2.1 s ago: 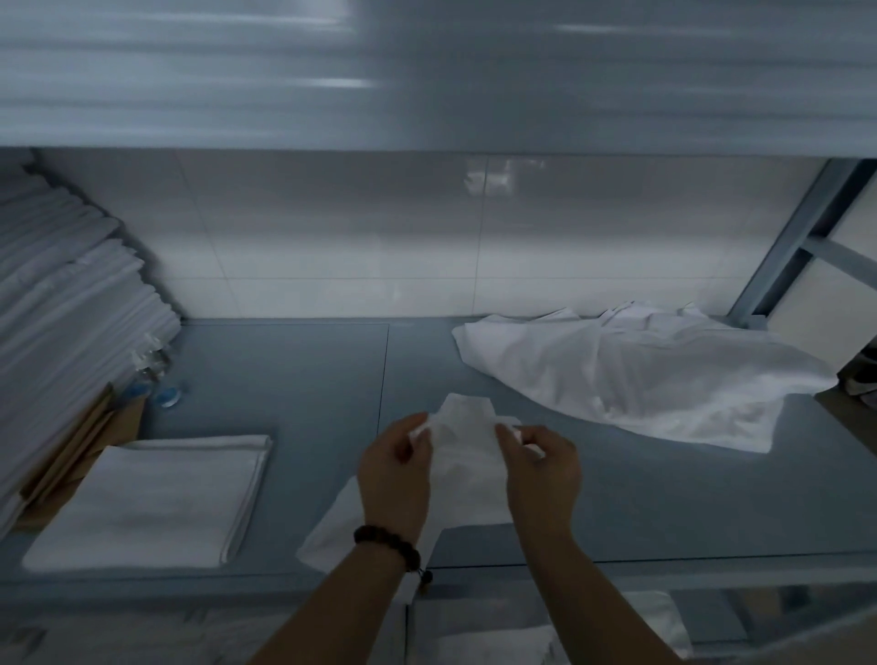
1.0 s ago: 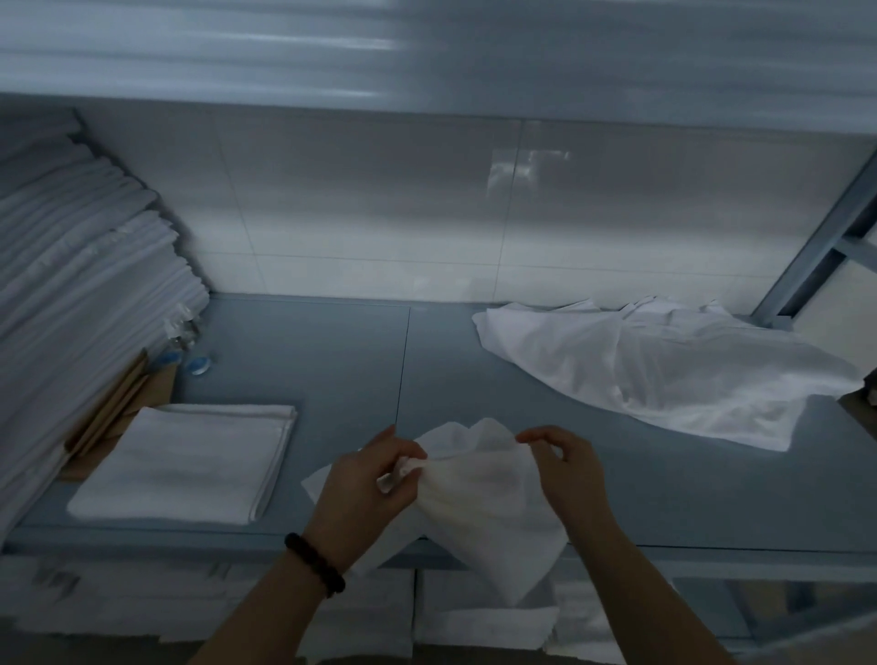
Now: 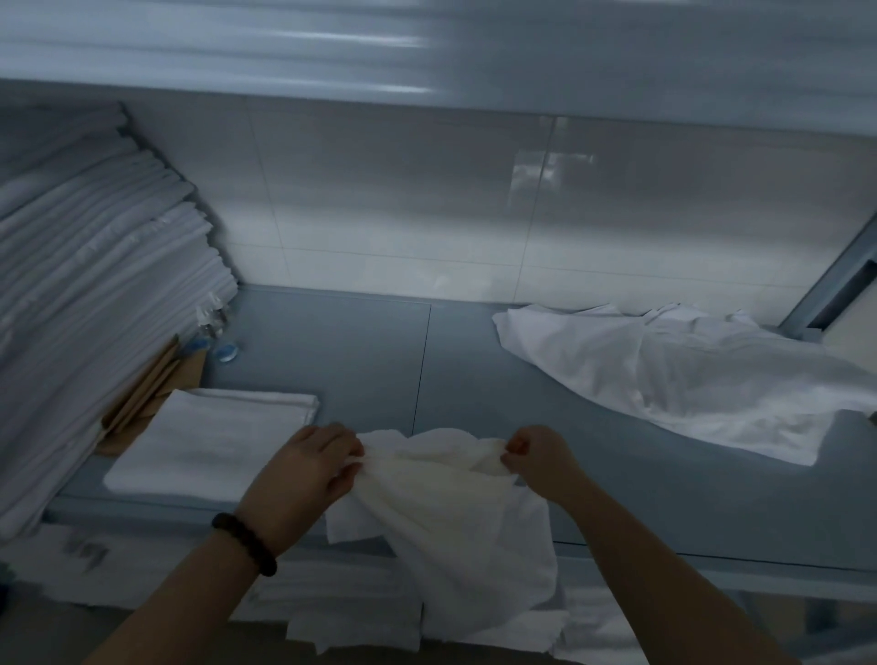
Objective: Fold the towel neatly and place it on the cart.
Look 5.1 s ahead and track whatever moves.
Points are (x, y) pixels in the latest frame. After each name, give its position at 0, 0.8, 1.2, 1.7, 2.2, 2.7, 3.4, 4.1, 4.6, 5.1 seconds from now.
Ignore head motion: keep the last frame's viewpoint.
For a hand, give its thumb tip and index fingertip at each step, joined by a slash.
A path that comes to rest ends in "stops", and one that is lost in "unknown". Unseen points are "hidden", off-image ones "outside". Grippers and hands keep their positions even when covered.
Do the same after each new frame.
white towel with faint stain: (459, 514) (421, 455) (389, 465) (432, 561) outside outside outside outside outside (465, 617)
left hand: (360, 464)/(356, 462) (314, 343)/(312, 335) (311, 313)/(315, 303) (285, 396)/(282, 385) (377, 621)/(375, 572) (360, 574)/(357, 551) (353, 560)/(344, 556) (351, 594)/(370, 569) (345, 589)/(347, 599) (339, 511)/(337, 510)
right hand: (502, 459)/(509, 460) (566, 388)/(539, 389) (562, 446)/(567, 428) (613, 436)/(622, 421) (785, 571)/(826, 577) (689, 548)/(709, 542) (654, 553)/(670, 552) (676, 588)/(685, 568) (668, 583)/(672, 574) (585, 532)/(595, 526)

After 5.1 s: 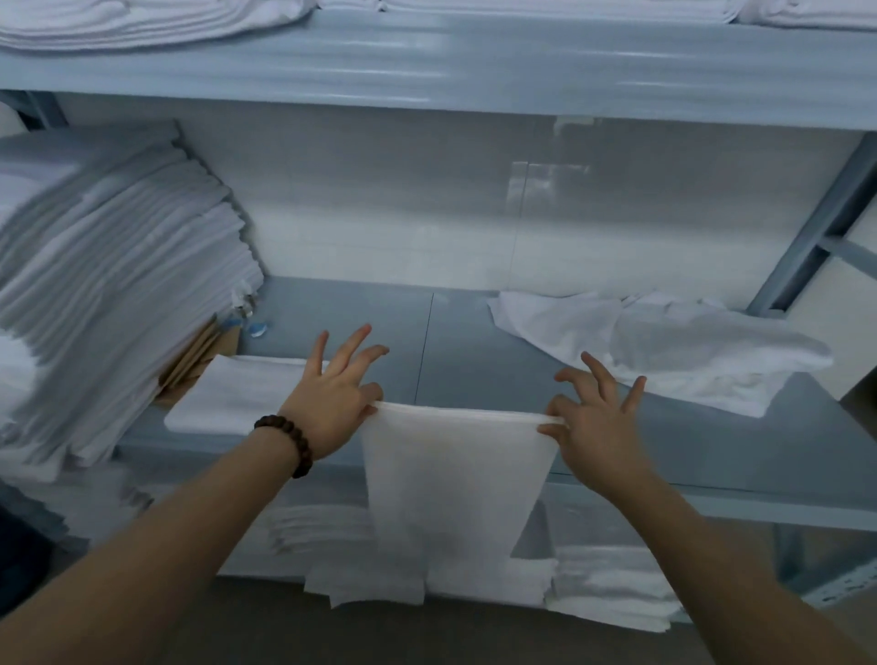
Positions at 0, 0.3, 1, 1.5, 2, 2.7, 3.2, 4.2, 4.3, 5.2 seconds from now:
white towel with faint stain: (455, 487) (438, 452) (447, 437) (448, 438) (446, 437) (435, 415) (432, 413) (432, 384) (431, 386) (436, 412)
left hand: (361, 413)/(360, 410) (368, 342)/(381, 344) (391, 345)/(401, 340) (404, 351)/(408, 339) (431, 423)/(423, 395) (421, 387)/(413, 361) (432, 436)/(429, 412) (414, 421)/(415, 394) (400, 424)/(403, 397) (428, 396)/(422, 377)
right hand: (547, 429)/(555, 425) (527, 382)/(536, 379) (501, 356)/(503, 359) (500, 368)/(506, 363) (466, 421)/(473, 397) (447, 384)/(456, 362) (448, 427)/(453, 401) (456, 418)/(462, 391) (463, 420)/(468, 394) (450, 397)/(448, 375)

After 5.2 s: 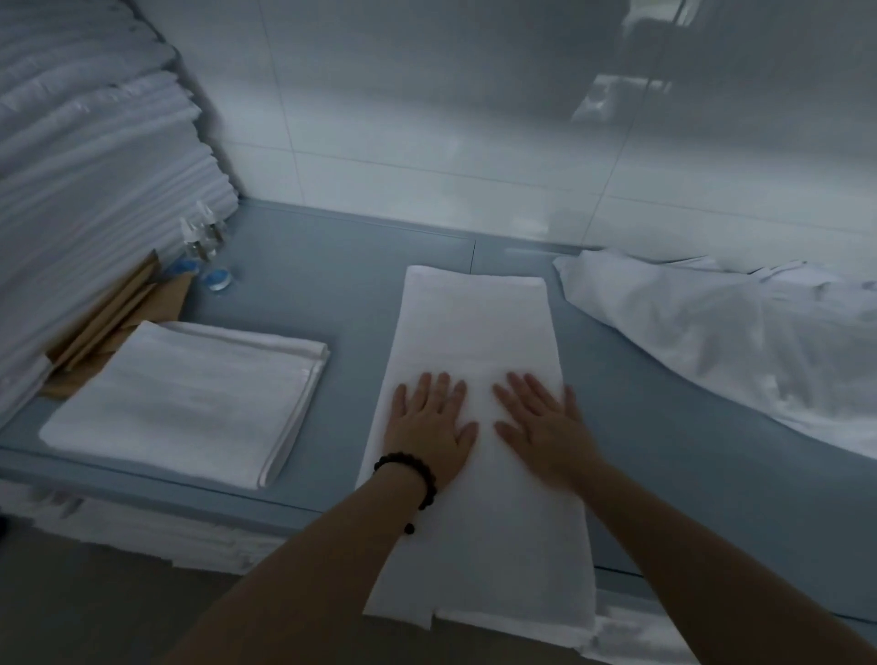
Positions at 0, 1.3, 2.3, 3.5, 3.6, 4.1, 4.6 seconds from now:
white towel with faint stain: (477, 441) (480, 419) (470, 437) (468, 548) (456, 573) (469, 510) (468, 486)
left hand: (468, 417)/(458, 380) (469, 384)/(446, 340) (330, 596)/(388, 500) (292, 557)/(292, 552) (267, 564)/(265, 578) (353, 382)/(325, 436) (390, 374)/(370, 377)
right hand: (501, 419)/(498, 381) (478, 352)/(468, 325) (572, 605)/(540, 529) (674, 637)/(669, 611) (706, 661)/(696, 615) (652, 439)/(646, 490) (572, 415)/(574, 424)

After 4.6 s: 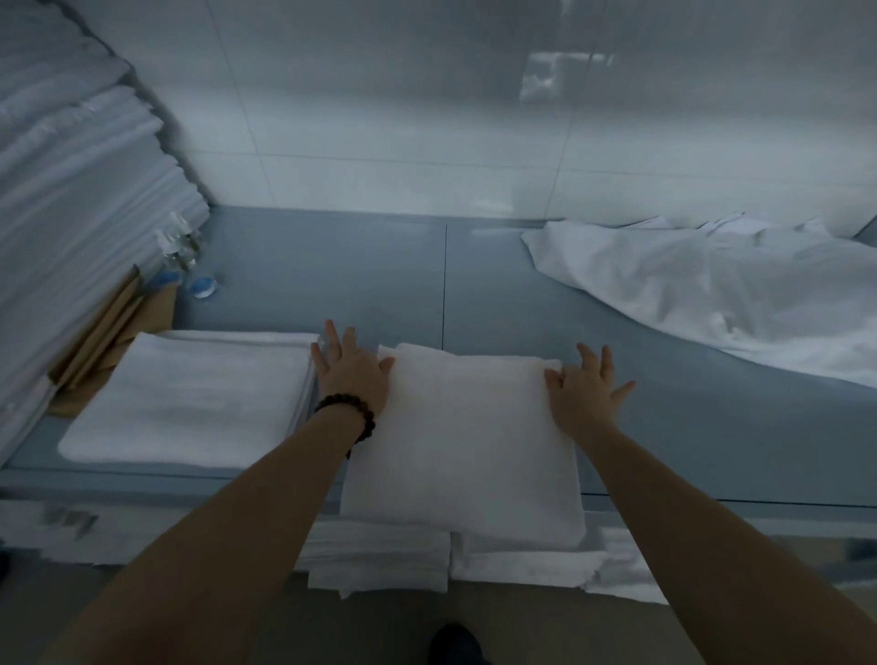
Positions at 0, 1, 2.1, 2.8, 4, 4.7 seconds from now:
white towel with faint stain: (469, 443) (463, 402) (460, 403) (441, 411) stops
folded white towel: (200, 398) (200, 398) (200, 398) (200, 398) (253, 413) (272, 419)
left hand: (386, 353)/(366, 360) (452, 434)/(445, 396) (437, 447)/(416, 396) (279, 450)/(260, 408) (238, 427)/(233, 380) (206, 398)/(223, 367)
right hand: (553, 368)/(555, 378) (465, 432)/(469, 394) (474, 445)/(508, 397) (446, 428)/(471, 387) (270, 426)/(295, 381) (313, 408)/(332, 371)

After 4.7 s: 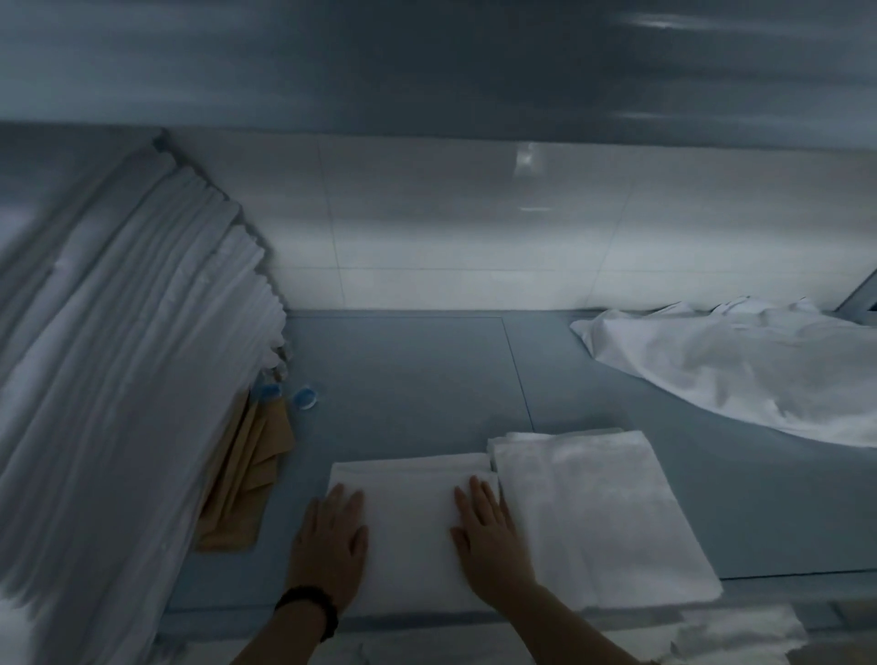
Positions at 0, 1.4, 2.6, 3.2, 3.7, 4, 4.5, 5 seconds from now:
folded white towel: (411, 532) (382, 570) (492, 510) (625, 496) (606, 510) (609, 508) (600, 507) (601, 525)
left hand: (361, 521)/(358, 483) (318, 554)/(329, 530) (413, 497)/(422, 462) (549, 473)/(548, 446) (541, 482)/(538, 456) (570, 474)/(550, 439) (572, 490)/(545, 442) (559, 510)/(522, 462)
right hand: (454, 520)/(459, 479) (429, 547)/(426, 509) (572, 502)/(550, 471) (689, 476)/(663, 457) (661, 495)/(639, 467) (593, 476)/(582, 441) (612, 478)/(614, 438) (631, 503)/(653, 457)

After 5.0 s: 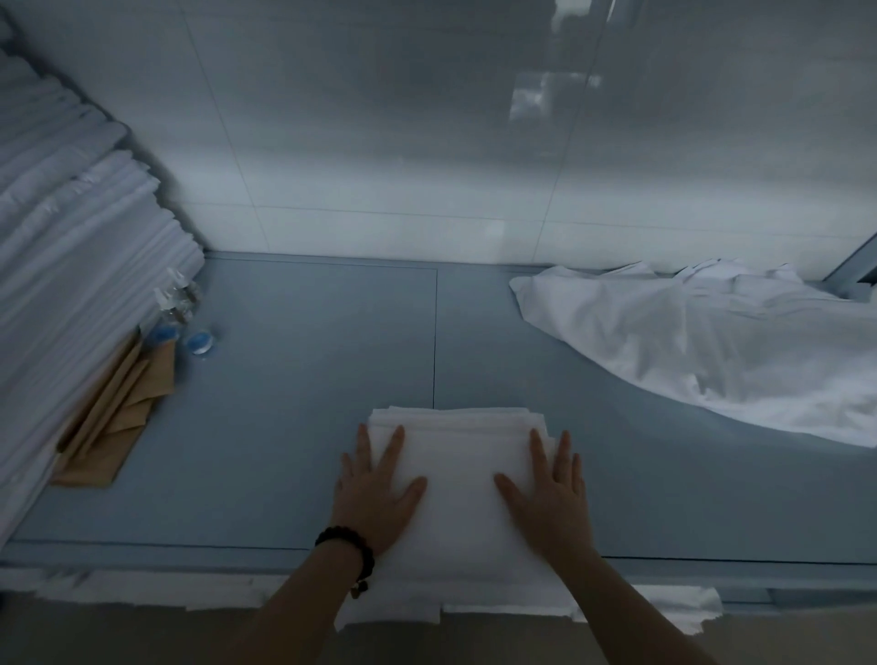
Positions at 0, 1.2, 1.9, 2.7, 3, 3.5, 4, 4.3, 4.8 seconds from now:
folded white towel: (459, 494) (461, 520) (463, 529) (469, 534) (484, 530) (488, 533) (481, 528) (472, 523) (470, 524)
left hand: (422, 475)/(395, 423) (415, 494)/(403, 447) (400, 489)/(405, 449) (416, 487)/(374, 471) (458, 499)/(427, 451) (439, 507)/(412, 437) (420, 503)/(432, 456) (418, 488)/(411, 445) (416, 495)/(405, 451)
right hand: (498, 474)/(536, 427) (507, 502)/(547, 452) (513, 507)/(550, 457) (521, 513)/(556, 464) (522, 513)/(559, 465) (525, 514)/(563, 467) (525, 512)/(566, 463) (522, 508)/(561, 457) (525, 511)/(541, 467)

